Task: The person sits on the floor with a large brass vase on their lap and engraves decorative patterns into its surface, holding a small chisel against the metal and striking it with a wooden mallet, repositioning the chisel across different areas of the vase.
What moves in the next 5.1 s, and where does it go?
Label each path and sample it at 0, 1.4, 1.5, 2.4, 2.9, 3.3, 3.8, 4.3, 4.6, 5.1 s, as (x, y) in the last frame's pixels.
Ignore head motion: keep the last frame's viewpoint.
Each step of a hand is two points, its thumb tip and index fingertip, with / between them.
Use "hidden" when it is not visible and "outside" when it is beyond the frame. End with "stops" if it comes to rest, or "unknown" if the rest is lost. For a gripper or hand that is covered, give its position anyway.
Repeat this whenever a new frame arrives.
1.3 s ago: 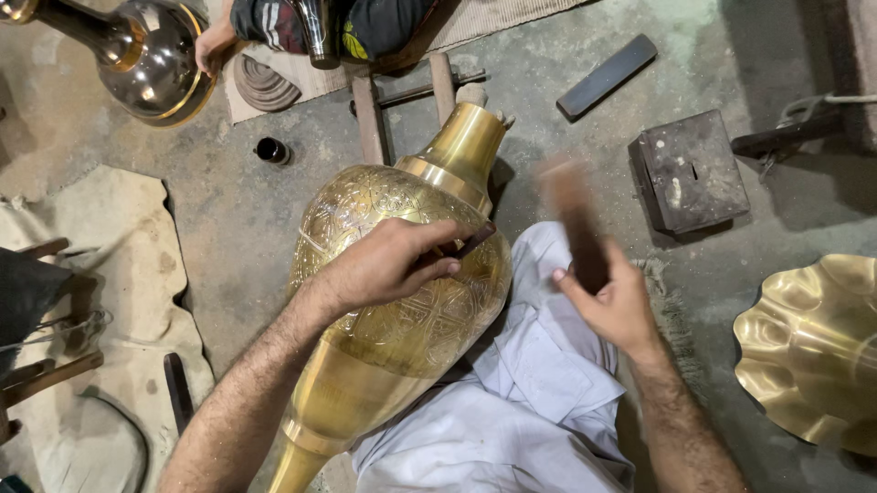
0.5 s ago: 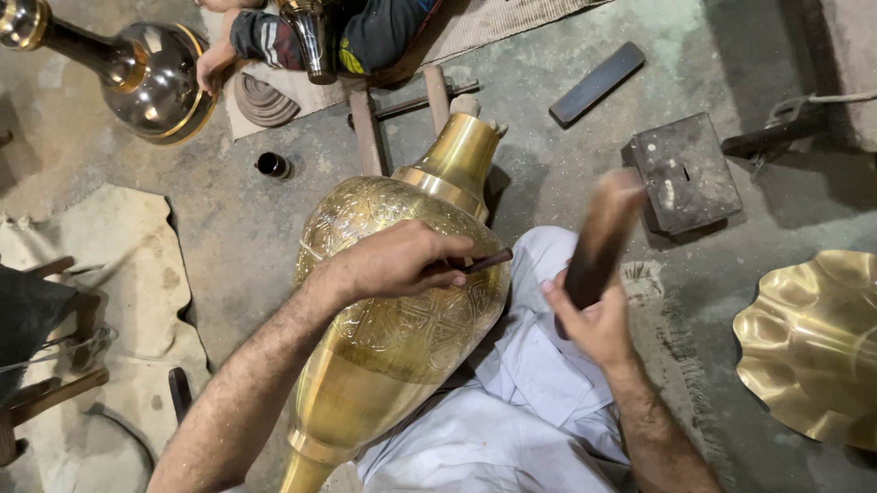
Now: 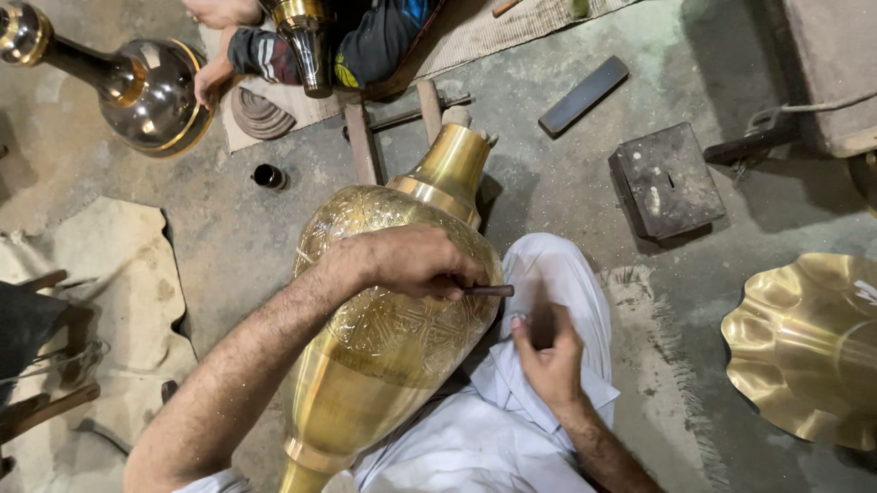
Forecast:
small dark metal chisel: (486, 290) (480, 286) (480, 287) (417, 245) (335, 262) (366, 268) (379, 263) (390, 256) stops
flat wooden mallet stick: (539, 310) (579, 299) (530, 295) (525, 225) (513, 223) (542, 287) (545, 260) (551, 250) stops
left hand: (459, 304)/(480, 291) (452, 300)/(470, 285) (453, 300)/(476, 284) (417, 276)/(413, 243) (359, 279)/(351, 262) (388, 292)/(379, 268) (399, 291)/(387, 259) (405, 283)/(394, 250) stops
right hand: (516, 323)/(528, 317) (528, 305)/(537, 303) (515, 314)/(526, 303) (544, 241)/(545, 214) (516, 260)/(522, 220) (522, 321)/(528, 298) (526, 294)/(531, 272) (537, 290)/(544, 263) stops

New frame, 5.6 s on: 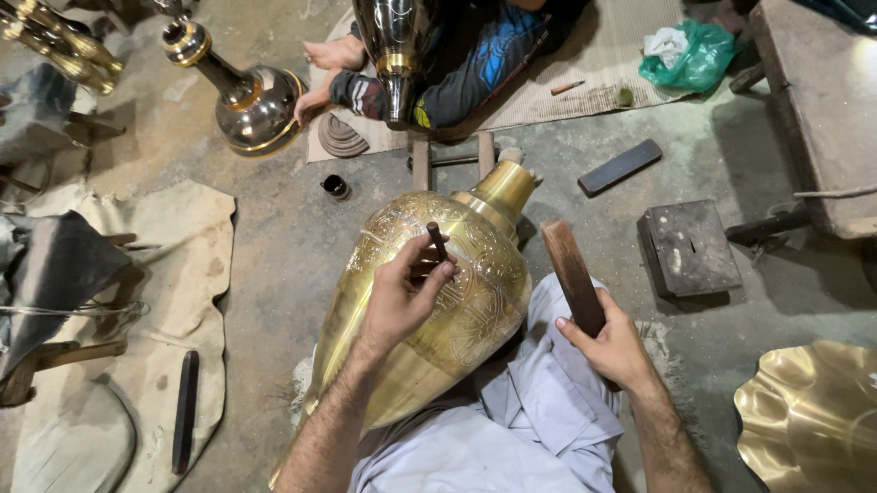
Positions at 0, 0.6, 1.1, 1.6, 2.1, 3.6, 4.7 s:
small dark metal chisel: (438, 244) (460, 237) (471, 245) (450, 248) (442, 247) (475, 246) (444, 259)
flat wooden mallet stick: (575, 285) (566, 280) (570, 224) (549, 220) (523, 199) (566, 231) (491, 204)
left hand: (448, 268)/(442, 242) (464, 264)/(461, 233) (468, 269)/(470, 241) (455, 267)/(448, 244) (451, 266)/(442, 243) (470, 272)/(477, 239) (456, 279)/(446, 257)
right hand: (560, 322)/(573, 296) (556, 318)/(573, 289) (564, 268)/(579, 233) (569, 229)/(549, 197) (556, 213)/(533, 185) (566, 256)/(576, 223) (526, 224)/(509, 186)

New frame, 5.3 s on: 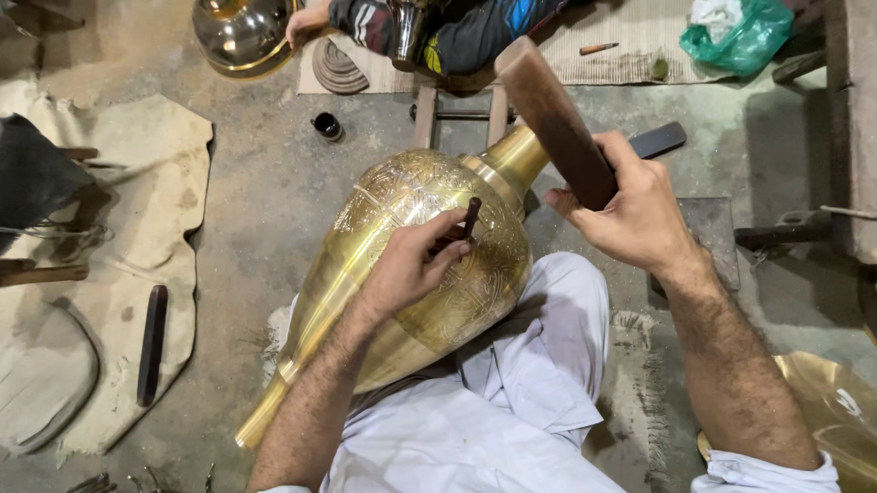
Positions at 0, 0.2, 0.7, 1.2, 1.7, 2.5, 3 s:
small dark metal chisel: (470, 219) (469, 222) (466, 225) (461, 227) (433, 241) (423, 271) (445, 239)
flat wooden mallet stick: (566, 134) (575, 124) (527, 170) (530, 169) (491, 178) (514, 211) (498, 186)
left hand: (467, 247)/(470, 214) (466, 249)/(470, 216) (462, 253)/(464, 223) (447, 252)/(456, 218) (444, 261)/(439, 242) (443, 263)/(434, 245) (447, 266)/(446, 250)
right hand: (555, 197)/(581, 153) (545, 200)/(564, 157) (547, 209)/(544, 173) (546, 205)/(545, 173) (540, 209)/(516, 171) (535, 206)/(504, 177) (544, 206)/(518, 182)

